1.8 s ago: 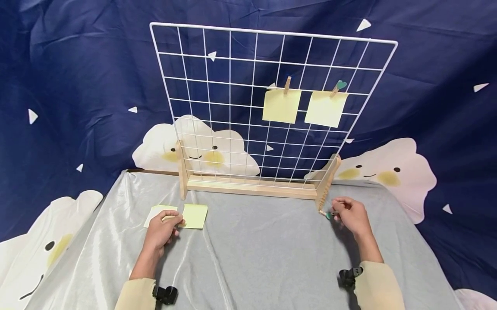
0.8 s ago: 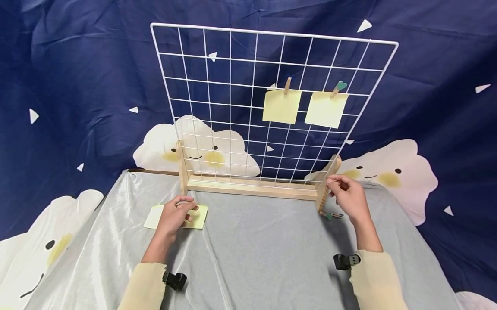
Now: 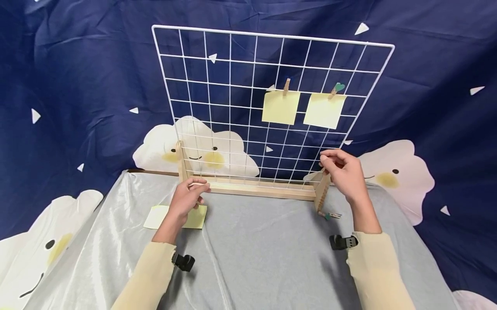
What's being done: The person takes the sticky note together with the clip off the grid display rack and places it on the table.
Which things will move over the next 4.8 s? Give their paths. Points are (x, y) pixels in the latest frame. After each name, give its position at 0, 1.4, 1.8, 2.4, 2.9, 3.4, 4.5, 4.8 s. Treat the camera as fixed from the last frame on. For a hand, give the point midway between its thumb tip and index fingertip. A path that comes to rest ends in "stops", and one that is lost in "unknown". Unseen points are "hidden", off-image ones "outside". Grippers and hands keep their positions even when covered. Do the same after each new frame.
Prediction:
left hand: (214, 183) (254, 146) (261, 139) (264, 130) (270, 123) (272, 120) (270, 119) (268, 121)
right hand: (327, 156) (316, 120) (317, 109) (307, 96) (296, 84) (293, 80) (300, 82) (301, 82)

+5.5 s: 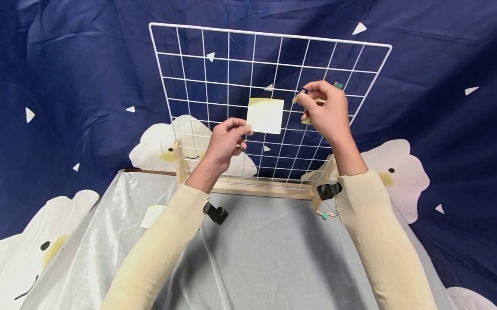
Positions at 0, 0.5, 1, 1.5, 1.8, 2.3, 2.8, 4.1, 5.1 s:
yellow sticky note: (265, 115) (256, 127) (243, 140) (237, 152) (233, 157) (231, 164) (229, 173) (227, 197) (223, 212)
wooden clip with blue heart: (300, 96) (304, 112) (310, 130) (317, 143) (319, 152) (321, 162) (323, 171) (323, 194) (318, 205)
left hand: (255, 127) (246, 138) (235, 151) (230, 162) (226, 168) (224, 174) (223, 183) (222, 206) (219, 218)
right hand: (307, 93) (311, 109) (317, 129) (326, 141) (328, 150) (329, 161) (331, 170) (331, 191) (328, 205)

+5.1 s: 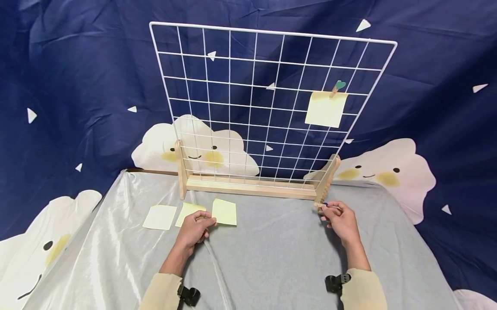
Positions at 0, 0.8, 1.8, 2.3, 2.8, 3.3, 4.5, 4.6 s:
wooden clip with blue heart: (321, 205) (319, 210) (319, 214) stops
left hand: (220, 218) (215, 222) (213, 224) (214, 224) (217, 219) (224, 209) (243, 183) (246, 181)
right hand: (331, 206) (328, 211) (329, 213) (331, 209) (339, 197) (346, 176) (353, 147) (354, 143)

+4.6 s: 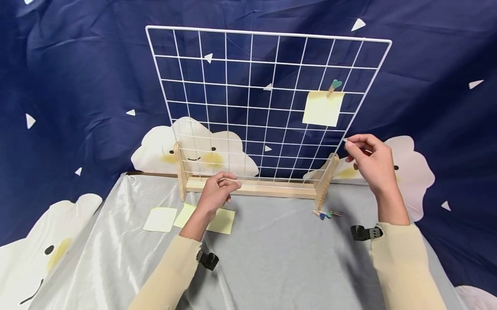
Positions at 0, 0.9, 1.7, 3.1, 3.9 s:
left hand: (245, 181) (262, 165) (275, 151) (304, 133) (315, 120)
right hand: (352, 142) (351, 123) (349, 105) (340, 83) (339, 82)

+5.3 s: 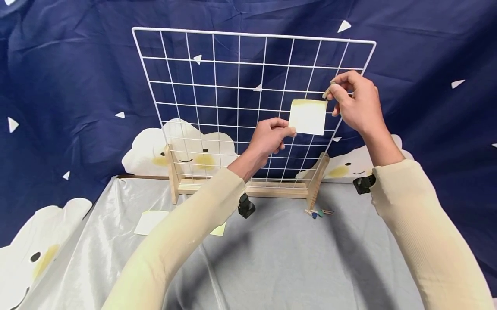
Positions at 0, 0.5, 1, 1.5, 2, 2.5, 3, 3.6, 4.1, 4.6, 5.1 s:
yellow sticky note: (308, 117) (303, 125) (291, 135) (280, 147) (270, 153) (260, 161) (255, 170) (255, 183) (253, 193) (251, 205) (250, 216)
wooden clip with green heart: (328, 92) (331, 100) (335, 107) (331, 122) (333, 137) (335, 150) (333, 160) (334, 172) (334, 179) (332, 188) (330, 195)
left hand: (299, 129) (294, 136) (284, 145) (272, 157) (263, 162) (254, 172) (249, 181) (250, 193) (248, 203) (247, 215) (245, 224)
right hand: (336, 84) (339, 93) (343, 103) (340, 118) (342, 133) (344, 147) (343, 157) (344, 168) (344, 177) (342, 185) (341, 194)

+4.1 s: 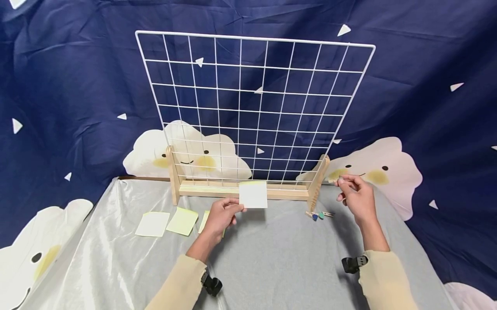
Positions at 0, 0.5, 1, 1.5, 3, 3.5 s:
yellow sticky note: (253, 195) (252, 207) (250, 217) (248, 222) (245, 225) (245, 225)
wooden clip with green heart: (335, 181) (333, 189) (331, 196) (327, 204) (327, 209) hidden
left hand: (249, 205) (248, 216) (246, 226) (244, 229) (236, 232) (224, 220)
right hand: (345, 179) (343, 187) (341, 196) (337, 202) (335, 198) (323, 198)

